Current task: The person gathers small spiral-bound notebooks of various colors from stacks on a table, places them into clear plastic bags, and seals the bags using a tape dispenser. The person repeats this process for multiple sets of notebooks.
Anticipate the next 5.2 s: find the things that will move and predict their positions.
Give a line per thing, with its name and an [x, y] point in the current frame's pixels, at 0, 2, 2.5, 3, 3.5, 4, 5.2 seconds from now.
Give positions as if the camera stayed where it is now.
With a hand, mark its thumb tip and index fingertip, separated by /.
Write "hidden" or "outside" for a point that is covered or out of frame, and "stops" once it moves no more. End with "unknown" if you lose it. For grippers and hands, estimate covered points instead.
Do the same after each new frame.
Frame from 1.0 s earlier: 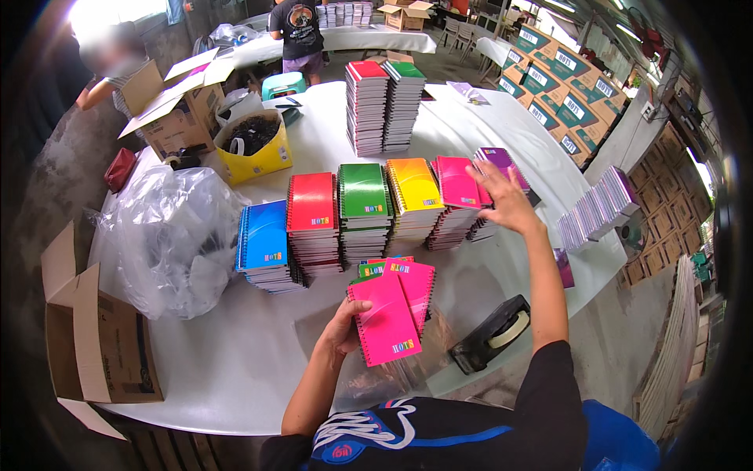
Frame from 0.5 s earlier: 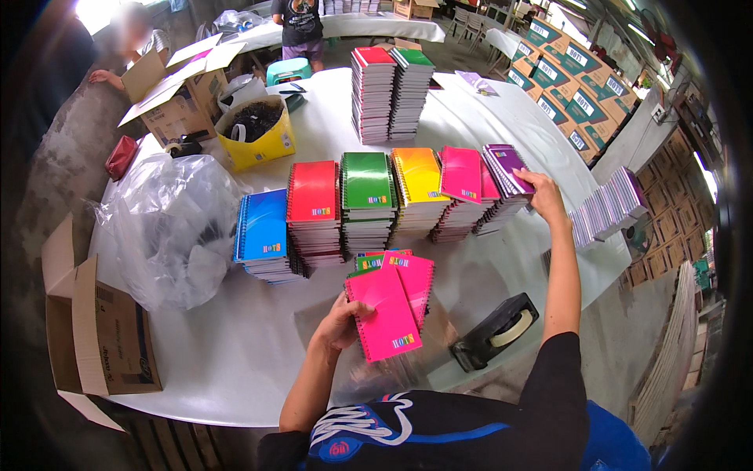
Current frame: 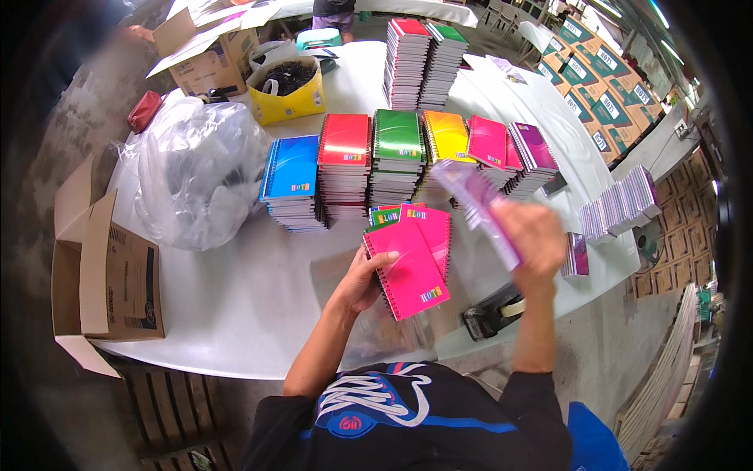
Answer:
bundle of assorted spiral notebooks: [408, 261] [397, 307] [399, 296] [414, 286] [438, 332] [394, 290] [380, 285]
left hand: [395, 254]/[400, 235] [406, 331]/[370, 285] [411, 318]/[380, 283] [422, 310]/[387, 277] [381, 331]/[354, 308] [367, 316]/[331, 289] [398, 324]/[380, 269]
right hand: [504, 227]/[502, 205] [397, 336]/[404, 278] [394, 320]/[405, 283] [417, 320]/[419, 273] [452, 336]/[440, 322] [402, 286]/[395, 285] [385, 295]/[409, 268]

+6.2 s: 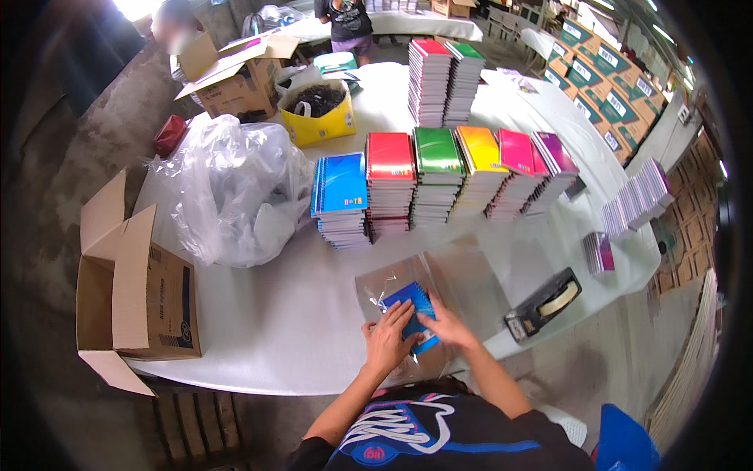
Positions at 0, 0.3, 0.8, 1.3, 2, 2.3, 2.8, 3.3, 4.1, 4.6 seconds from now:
left hand: [421, 336]/[415, 305] [422, 335]/[412, 302] [421, 330]/[430, 299] [419, 334]/[423, 302] [430, 335]/[407, 299] [439, 333]/[413, 297] [418, 325]/[411, 310] [418, 327]/[410, 303] [419, 328]/[403, 293] [420, 326]/[402, 291]
right hand: [423, 311]/[436, 288] [453, 314]/[468, 289] [436, 330]/[431, 318] [449, 383]/[431, 380] [433, 313]/[424, 309] [426, 321]/[418, 316] [425, 327]/[383, 299] [544, 325]/[543, 330] [529, 344]/[532, 346] [404, 318]/[412, 262]

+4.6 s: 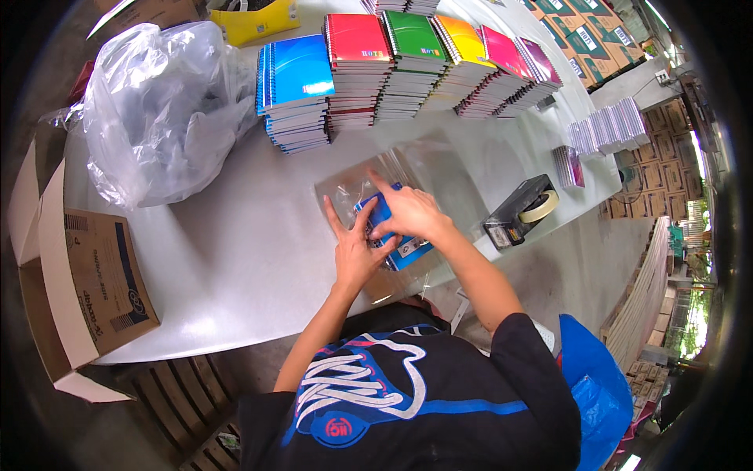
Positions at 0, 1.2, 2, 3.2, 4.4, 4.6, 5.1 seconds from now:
left hand: [398, 237]/[371, 198] [386, 268]/[399, 237] [364, 273]/[397, 242] [369, 170]/[378, 146] [365, 275]/[403, 227] [363, 284]/[406, 240] [370, 281]/[407, 240]
right hand: [378, 230]/[379, 163] [398, 250]/[404, 194] [414, 258]/[423, 215] [410, 257]/[398, 241] [495, 249]/[500, 254] [466, 227]/[466, 191] [423, 226]/[407, 162]

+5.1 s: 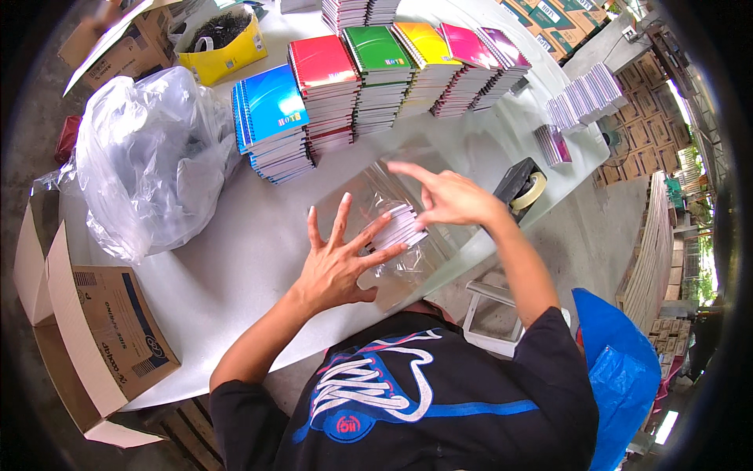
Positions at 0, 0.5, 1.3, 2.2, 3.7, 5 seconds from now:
left hand: [376, 295]/[406, 250] [396, 260]/[381, 248] [375, 227]/[372, 215] [392, 260]/[399, 242] [400, 268]/[396, 222] [397, 290]/[376, 261]
right hand: [420, 235]/[397, 175] [408, 249]/[402, 238] [391, 222]/[384, 213] [516, 215]/[507, 217] [391, 251]/[397, 268] [434, 263]/[429, 222]

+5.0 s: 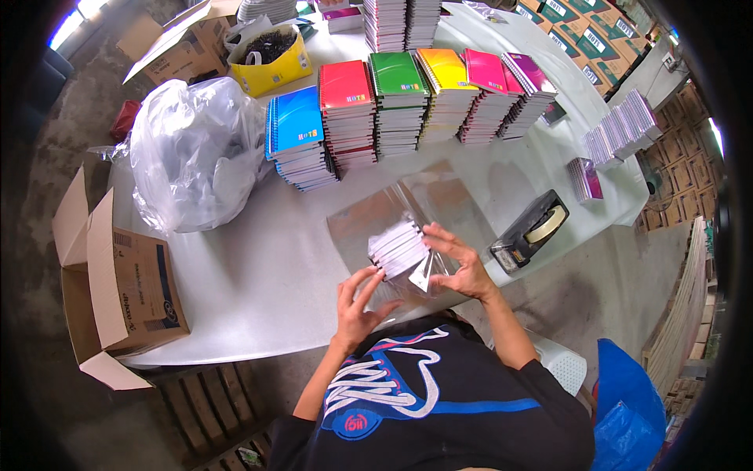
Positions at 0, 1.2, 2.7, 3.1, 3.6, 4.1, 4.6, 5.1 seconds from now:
left hand: [394, 303]/[374, 270] [387, 300]/[403, 261] [376, 312]/[423, 264] [383, 313]/[419, 259] [411, 252]/[403, 242] [415, 258]/[362, 215] [409, 239]/[399, 232] [399, 238]/[395, 231]
right hand: [431, 282]/[429, 240] [428, 186]/[429, 174] [425, 251]/[421, 190] [433, 269]/[417, 246] [411, 273]/[419, 191] [422, 234]/[402, 216] [412, 242]/[402, 201] [413, 239]/[415, 231]

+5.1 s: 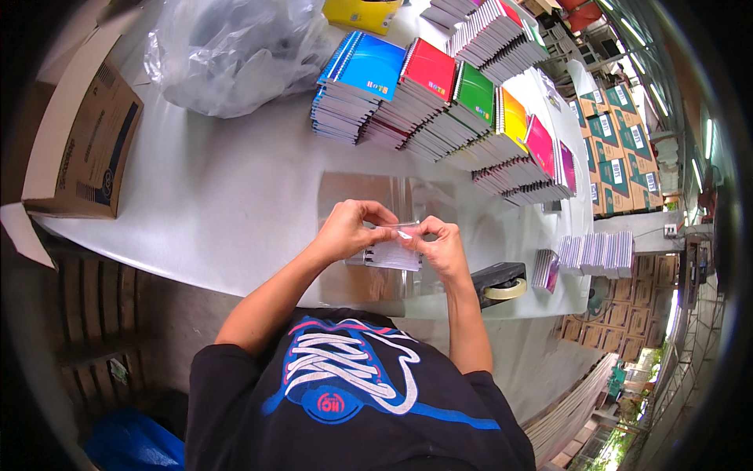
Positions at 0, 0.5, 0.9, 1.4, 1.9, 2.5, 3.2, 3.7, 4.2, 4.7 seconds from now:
bundle of assorted spiral notebooks: [392, 248] [385, 254] [384, 242] [388, 255] [390, 254] [385, 254] [363, 257] [484, 287] [547, 276] [560, 269]
clear plastic wrapper: [394, 243] [386, 251] [384, 242] [388, 255] [390, 254] [385, 254] [363, 257] [484, 287] [547, 276] [560, 269]
left hand: [392, 232]/[388, 223] [383, 260]/[393, 243] [374, 262]/[388, 255] [378, 269]/[387, 270] [380, 269]/[389, 269] [378, 270]/[383, 253] [377, 279]/[388, 235] [444, 312]/[490, 285] [338, 264]/[327, 227] [343, 214]/[327, 175]
right hand: [401, 240]/[405, 233] [402, 247]/[402, 243] [406, 291]/[411, 271] [489, 296]/[479, 292] [448, 319]/[444, 322] [402, 261]/[380, 279] [363, 277]/[356, 294] [513, 308]/[517, 279] [567, 280]/[562, 274] [575, 240]/[586, 229]

